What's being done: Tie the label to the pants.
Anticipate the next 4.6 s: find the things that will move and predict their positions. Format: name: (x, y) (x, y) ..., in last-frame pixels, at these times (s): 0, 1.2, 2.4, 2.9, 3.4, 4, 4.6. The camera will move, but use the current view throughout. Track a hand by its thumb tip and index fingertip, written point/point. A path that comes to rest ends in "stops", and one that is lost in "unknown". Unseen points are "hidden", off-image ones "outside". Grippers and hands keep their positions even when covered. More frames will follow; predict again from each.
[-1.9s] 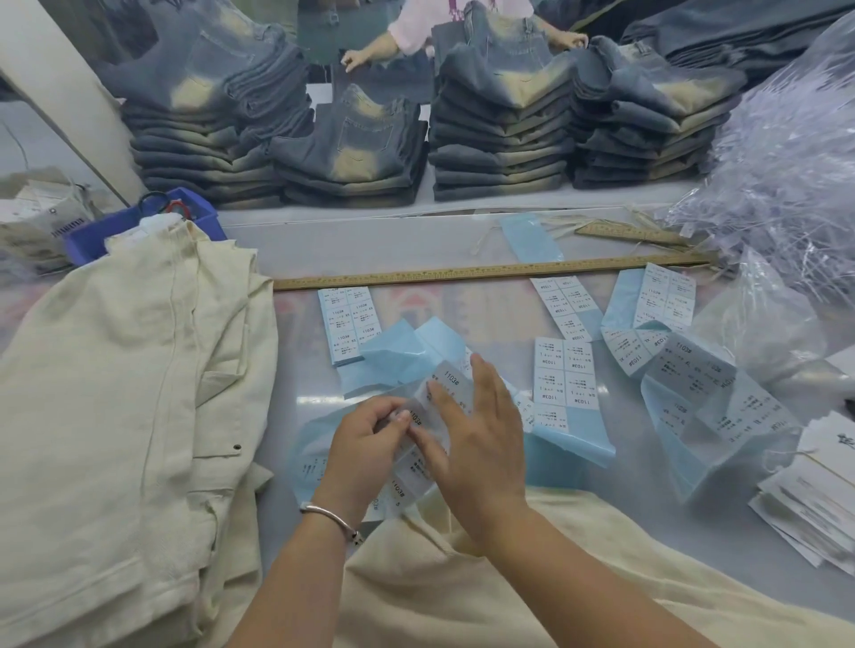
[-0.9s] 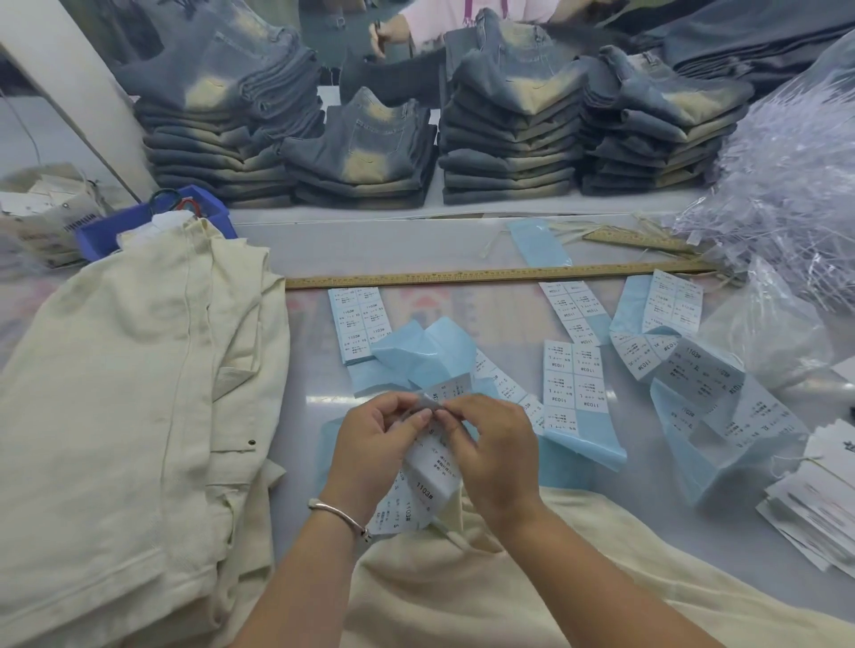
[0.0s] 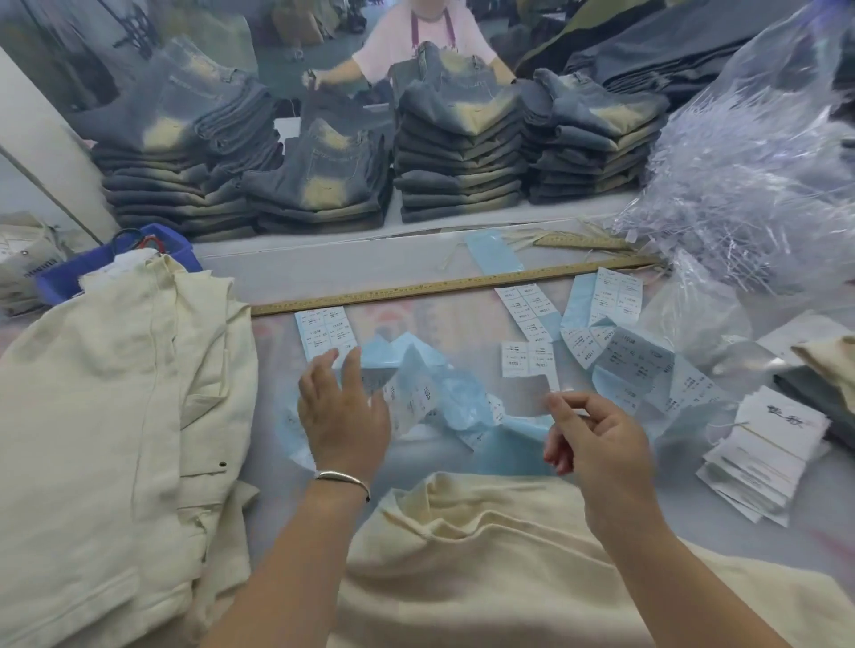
blue-backed sticker strip: (401, 398) (413, 417) stops
small white size sticker: (552, 378) (829, 545) (836, 513) outside outside outside outside
white brand hang tag: hidden (799, 432) outside outside outside outside hidden
left hand: (375, 393)/(352, 353) (810, 550)/(812, 547) outside/(778, 483) outside outside outside outside
right hand: (551, 395)/(548, 407) (760, 474)/(758, 446) outside outside outside outside unknown

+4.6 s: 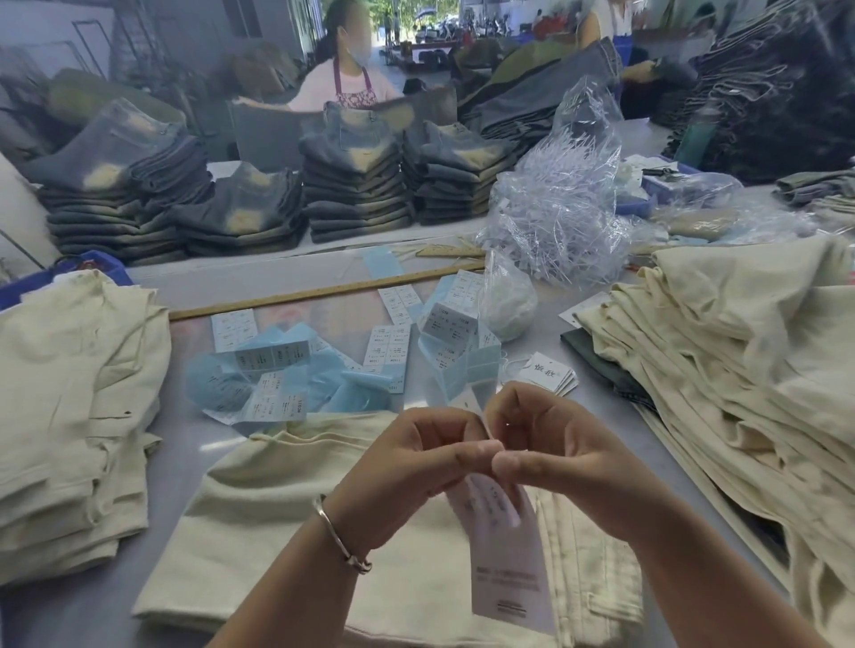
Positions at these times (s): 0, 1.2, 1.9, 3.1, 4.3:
small white size sticker: (490, 498) (505, 512) (480, 410) (463, 419) (492, 457)
white brand hang tag: (505, 534) (509, 557) (502, 397) (479, 407) (495, 462)
left hand: (508, 441)/(475, 473) (489, 438)/(500, 469) (471, 405)/(462, 409) (511, 424)/(446, 407) (509, 455)/(500, 463)
right hand: (492, 463)/(499, 446) (492, 465)/(506, 445) (528, 386)/(504, 383) (489, 401)/(477, 391) (485, 421)/(478, 425)

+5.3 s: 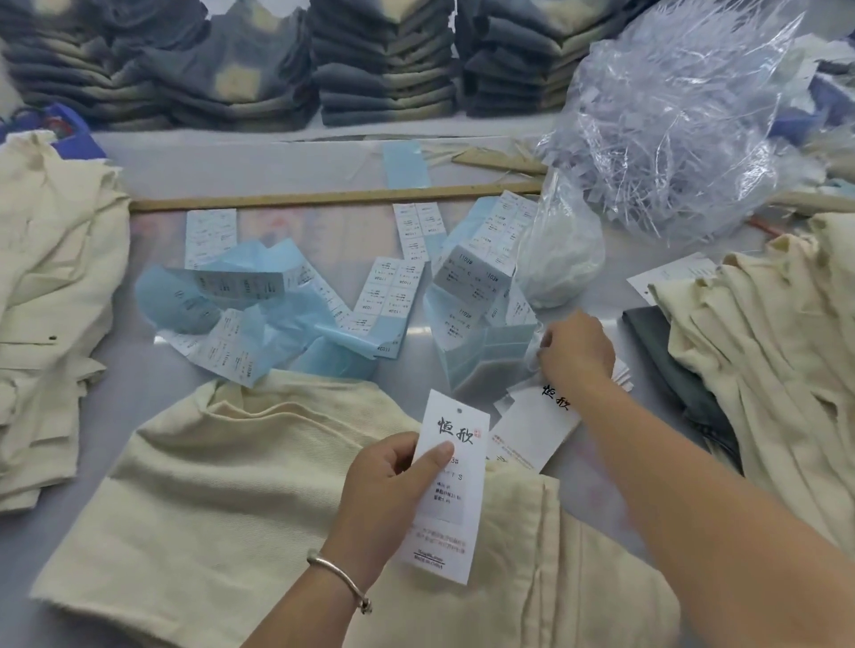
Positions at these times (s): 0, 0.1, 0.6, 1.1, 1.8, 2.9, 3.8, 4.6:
small white size sticker: (442, 484) (442, 478) (426, 488) (354, 512) outside hidden hidden hidden
white brand hang tag: (445, 486) (443, 481) (426, 502) (319, 527) outside hidden outside outside
thin white tag string: (541, 341) (544, 340) (524, 432) outside outside outside (751, 632) outside
left hand: (447, 440)/(439, 470) (447, 435)/(434, 466) (422, 457)/(459, 439) (309, 498)/(354, 478) outside outside (629, 591)/(649, 601) outside
right hand: (549, 351)/(548, 343) (553, 332)/(554, 332) (515, 404)/(511, 411) outside unknown

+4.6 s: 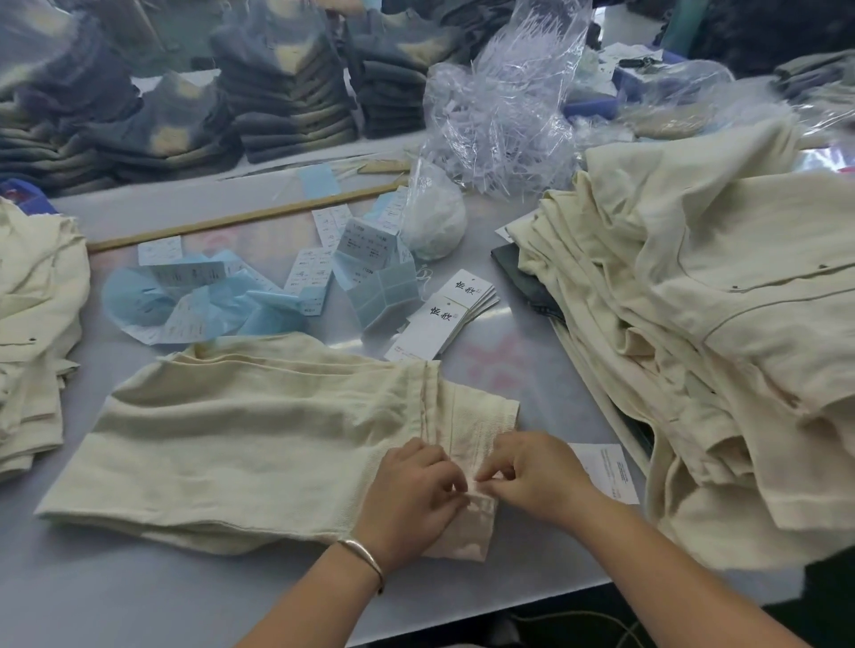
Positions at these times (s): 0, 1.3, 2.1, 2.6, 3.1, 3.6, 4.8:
white brand hang tag: (594, 474) (577, 566) (555, 525) (560, 508) (576, 503) stops
thin white tag string: (473, 489) (475, 504) (494, 504) (500, 514) (509, 508) (501, 494) (504, 494)
left hand: (471, 499)/(462, 493) (471, 520)/(477, 515) (453, 498)/(467, 495) (468, 492)/(478, 489) (504, 505)/(486, 493) (495, 495)/(497, 495) (498, 499)/(494, 499)
right hand: (473, 475)/(466, 472) (491, 511)/(495, 506) (562, 512)/(532, 506) (515, 541)/(526, 540) (521, 501)/(523, 509) (505, 491)/(500, 483) (507, 491)/(505, 487)

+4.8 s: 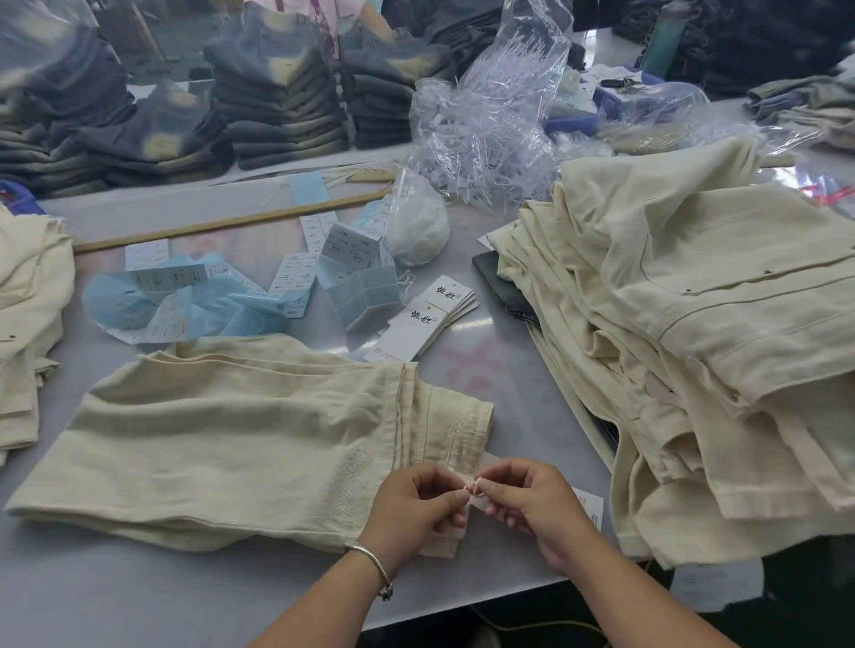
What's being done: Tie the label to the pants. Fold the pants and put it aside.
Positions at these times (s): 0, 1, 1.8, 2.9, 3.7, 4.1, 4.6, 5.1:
cream pants: (254, 448) (254, 448) (254, 448) (219, 465) hidden outside outside outside
white brand hang tag: (541, 498) (541, 498) (523, 517) hidden hidden outside hidden hidden
thin white tag string: (473, 490) (469, 497) (461, 471) hidden hidden hidden hidden hidden
left hand: (467, 495)/(463, 495) (470, 501)/(466, 504) (452, 458)/(455, 489) (159, 458)/(178, 464) (402, 19)/outside (678, 118)/(711, 109) (574, 321)/(587, 316) (48, 413)/(37, 415)
right hand: (476, 488)/(474, 483) (466, 491)/(465, 494) (466, 471)/(462, 467) (333, 457)/(350, 431) outside outside (657, 266)/(675, 273) (157, 410)/(164, 411)

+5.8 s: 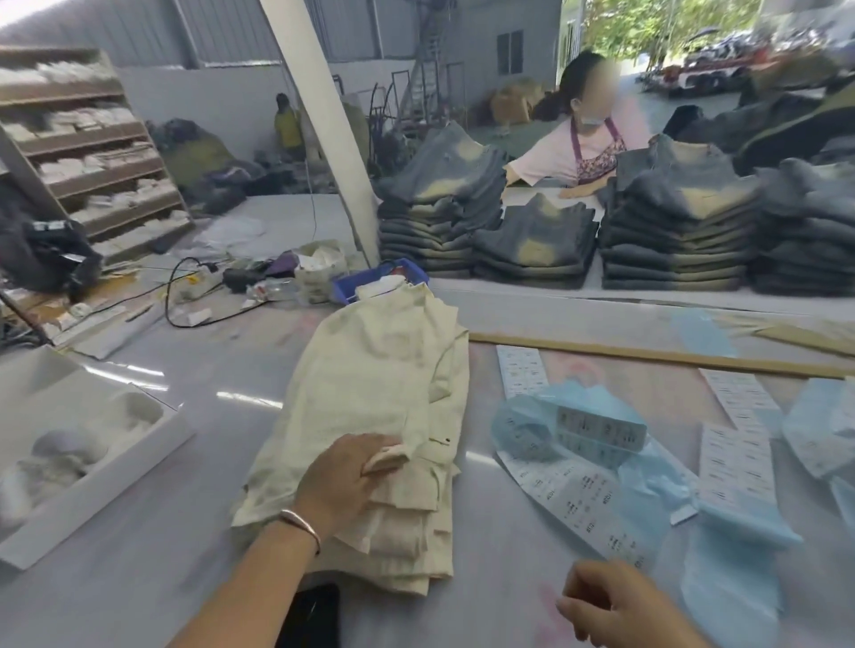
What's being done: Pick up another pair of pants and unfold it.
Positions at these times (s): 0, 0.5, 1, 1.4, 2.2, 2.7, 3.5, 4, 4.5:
cream pants: (367, 394) (426, 472) (475, 455) (547, 508) (831, 526) outside outside outside outside
left hand: (399, 459)/(400, 438) (465, 515)/(494, 502) (332, 464)/(365, 469) (404, 444)/(433, 436) unknown
right hand: (551, 601)/(574, 621) (481, 381)/(452, 402) (553, 433)/(503, 397) (712, 555)/(611, 469) outside outside outside outside outside

